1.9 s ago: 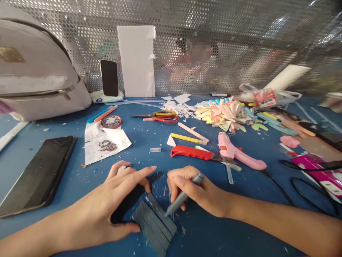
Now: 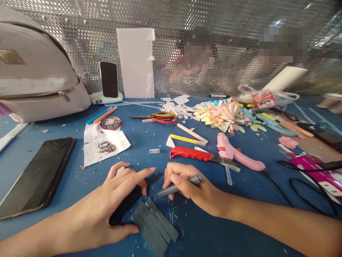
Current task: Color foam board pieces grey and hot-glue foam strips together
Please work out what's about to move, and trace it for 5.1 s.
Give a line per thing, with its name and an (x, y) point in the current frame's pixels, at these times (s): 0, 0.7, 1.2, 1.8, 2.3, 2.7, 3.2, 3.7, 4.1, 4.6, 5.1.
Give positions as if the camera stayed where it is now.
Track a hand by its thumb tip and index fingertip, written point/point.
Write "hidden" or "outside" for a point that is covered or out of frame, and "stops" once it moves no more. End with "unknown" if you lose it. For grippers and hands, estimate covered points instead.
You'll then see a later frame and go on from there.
grey marker pen: (178, 187) (178, 192) (176, 193) (176, 195) (178, 190) (178, 190) (182, 192) (180, 190) (182, 199) (181, 200) (184, 204)
right hand: (168, 174)/(169, 191) (165, 181)/(168, 197) (164, 184)/(168, 196) (163, 186)/(168, 196) (166, 177)/(169, 194) (169, 177)/(170, 193) (169, 174)/(173, 199) (170, 174)/(173, 200) (169, 186)/(174, 209) (168, 188)/(174, 209) (168, 189)/(176, 212)

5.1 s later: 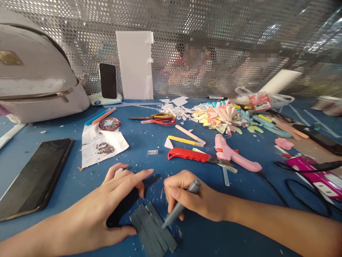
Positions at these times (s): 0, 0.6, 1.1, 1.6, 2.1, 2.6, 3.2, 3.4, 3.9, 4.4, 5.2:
grey marker pen: (181, 205) (181, 203) (178, 198) (178, 197) (185, 195) (195, 220) (191, 217) (192, 216) (184, 212) (185, 209) (193, 204)
left hand: (126, 216)/(148, 173) (127, 216)/(149, 173) (127, 217)/(149, 173) (127, 218)/(149, 173) (128, 216)/(149, 173) (127, 216)/(150, 174) (131, 219)/(153, 176) (135, 219)/(155, 175) (133, 220)/(156, 177) (133, 220)/(156, 177) (143, 182)/(148, 173)
right hand: (165, 190)/(173, 213) (165, 188)/(174, 212) (165, 185)/(172, 208) (165, 181)/(170, 206) (175, 175)/(177, 203) (173, 207)/(191, 232) (171, 204)/(187, 229) (172, 204)/(189, 229) (169, 206)/(179, 221) (169, 197)/(178, 218) (178, 195)/(174, 200)

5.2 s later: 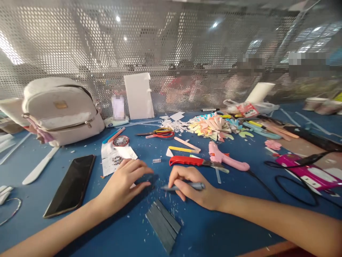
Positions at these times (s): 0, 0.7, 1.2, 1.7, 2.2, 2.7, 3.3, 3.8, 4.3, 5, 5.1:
grey marker pen: (183, 187) (198, 175) (196, 187) outside (204, 230) (230, 220) (215, 176) (179, 159) (185, 159) (178, 167) (174, 167)
small triangular foam board piece: (169, 153) (169, 153) (169, 153) (169, 153) (169, 153) (169, 152) (157, 182) (158, 182) (157, 178) (159, 185) (158, 184)
clear plastic marker cap: (157, 161) (157, 168) (157, 177) hidden hidden hidden (150, 148) stops
left hand: (150, 179)/(153, 173) (155, 165)/(155, 159) (162, 179)/(160, 173) outside/(169, 252) (150, 161)/(149, 156) (173, 154)/(173, 147) (157, 186)/(159, 177) (155, 181)/(158, 179) (154, 174)/(155, 175) (158, 192)/(156, 186) (154, 191)/(158, 187)
right hand: (172, 180)/(172, 188) (189, 172)/(184, 175) (186, 183)/(179, 187) outside (195, 234)/(189, 247) (215, 220)/(219, 236) (193, 165)/(200, 186) (165, 152)/(169, 162) (171, 149)/(173, 161) (165, 158)/(168, 174) (160, 163)/(164, 172)

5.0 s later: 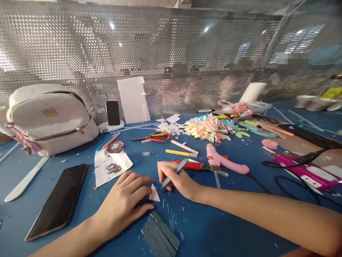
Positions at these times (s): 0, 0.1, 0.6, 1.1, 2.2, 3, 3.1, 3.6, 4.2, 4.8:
grey marker pen: (174, 174) (169, 175) (164, 173) (164, 173) (163, 172) (163, 172) (162, 173) (162, 172) (163, 174) (163, 176)
left hand: (153, 203)/(151, 196) (149, 202)/(153, 197) (148, 206)/(154, 200) (146, 207)/(154, 202) stops
right hand: (159, 165)/(164, 182) (154, 170)/(159, 180) (148, 170)/(159, 176) (149, 168)/(160, 175) (148, 170)/(159, 180) (148, 169)/(158, 178) (148, 170)/(159, 179) (148, 170)/(159, 179) (148, 173)/(159, 179) (146, 176)/(161, 184)

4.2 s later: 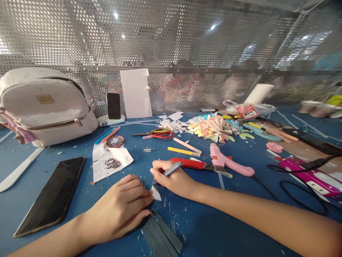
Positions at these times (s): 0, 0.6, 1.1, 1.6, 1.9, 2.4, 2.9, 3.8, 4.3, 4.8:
right hand: (151, 171)/(162, 179) (149, 174)/(164, 184) (149, 173)/(163, 180) (149, 173)/(163, 183) (148, 175)/(163, 184) (149, 175)/(164, 181) (150, 171)/(162, 180) (152, 168)/(162, 176) (152, 169)/(163, 177) (151, 178)/(166, 184)

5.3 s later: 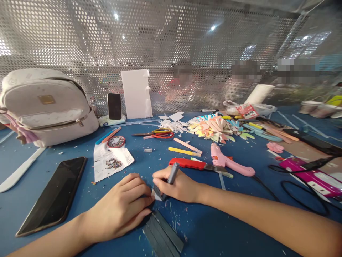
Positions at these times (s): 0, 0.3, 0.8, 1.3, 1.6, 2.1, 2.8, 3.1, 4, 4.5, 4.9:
left hand: (149, 207)/(156, 204) (148, 206)/(156, 203) (148, 207)/(155, 205) (148, 207)/(155, 205) (147, 206)/(155, 204) (148, 207)/(155, 204) (147, 207)/(155, 204) (147, 207)/(156, 203) (144, 192)/(149, 186) (152, 199)/(149, 183) (156, 198)/(154, 170)
right hand: (152, 180)/(168, 186) (152, 178)/(169, 185) (151, 177)/(164, 182) (149, 177)/(163, 182) (148, 178)/(163, 182) (150, 176)/(164, 182) (149, 179)/(166, 186) (150, 172)/(167, 185) (155, 173)/(170, 181) (153, 173)/(163, 179) (152, 177)/(162, 181)

